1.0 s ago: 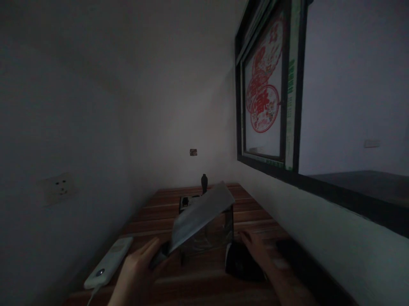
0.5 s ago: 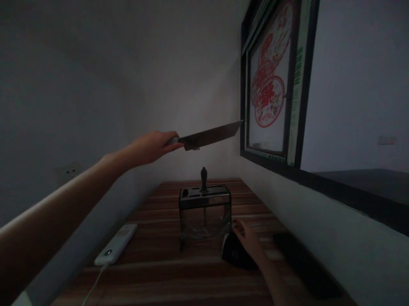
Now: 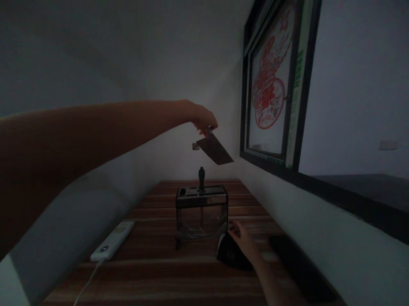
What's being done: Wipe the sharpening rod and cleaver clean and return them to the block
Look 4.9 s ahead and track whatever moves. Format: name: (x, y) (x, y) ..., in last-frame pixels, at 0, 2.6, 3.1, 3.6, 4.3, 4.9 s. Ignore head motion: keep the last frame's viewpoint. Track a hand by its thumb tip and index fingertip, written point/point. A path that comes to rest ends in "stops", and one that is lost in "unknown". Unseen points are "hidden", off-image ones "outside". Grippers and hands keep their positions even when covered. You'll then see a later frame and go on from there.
steel cleaver: (213, 148) (217, 190) (218, 192) stops
left hand: (208, 136)/(208, 134) (225, 182)/(230, 181) (228, 183)/(232, 181) (231, 183)/(233, 181) (234, 178)/(236, 182) (182, 216)/(188, 214)
right hand: (230, 230)/(230, 223) (228, 228)/(229, 231) (227, 227)/(229, 231) (228, 228)/(230, 231) (227, 230)/(230, 234) (229, 237)/(231, 235)

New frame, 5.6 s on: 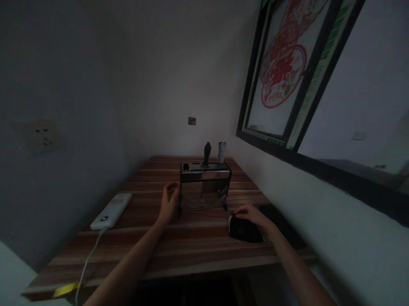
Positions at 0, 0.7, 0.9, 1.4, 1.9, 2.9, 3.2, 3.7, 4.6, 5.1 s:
steel cleaver: (220, 170) (220, 170) (220, 170) (219, 170) (228, 169) (254, 171) stops
black and steel knife block with sharpening rod: (204, 185) (204, 185) (204, 185) (205, 186) (214, 185) (241, 185) stops
left hand: (176, 189)/(176, 185) (178, 189)/(175, 182) (178, 188)/(175, 181) (184, 187)/(182, 172) (195, 186)/(192, 171) (223, 185)/(220, 170) (223, 186)/(219, 170) (223, 186)/(218, 170) (223, 186)/(217, 171) (201, 184)/(201, 182)
right hand: (235, 216)/(234, 215) (236, 191)/(236, 183) (231, 183)/(229, 171) (227, 183)/(223, 171) (237, 181)/(232, 170) (263, 183)/(260, 175) (263, 183)/(261, 177) (262, 183)/(259, 179) (242, 227)/(239, 215) (241, 224)/(238, 214)

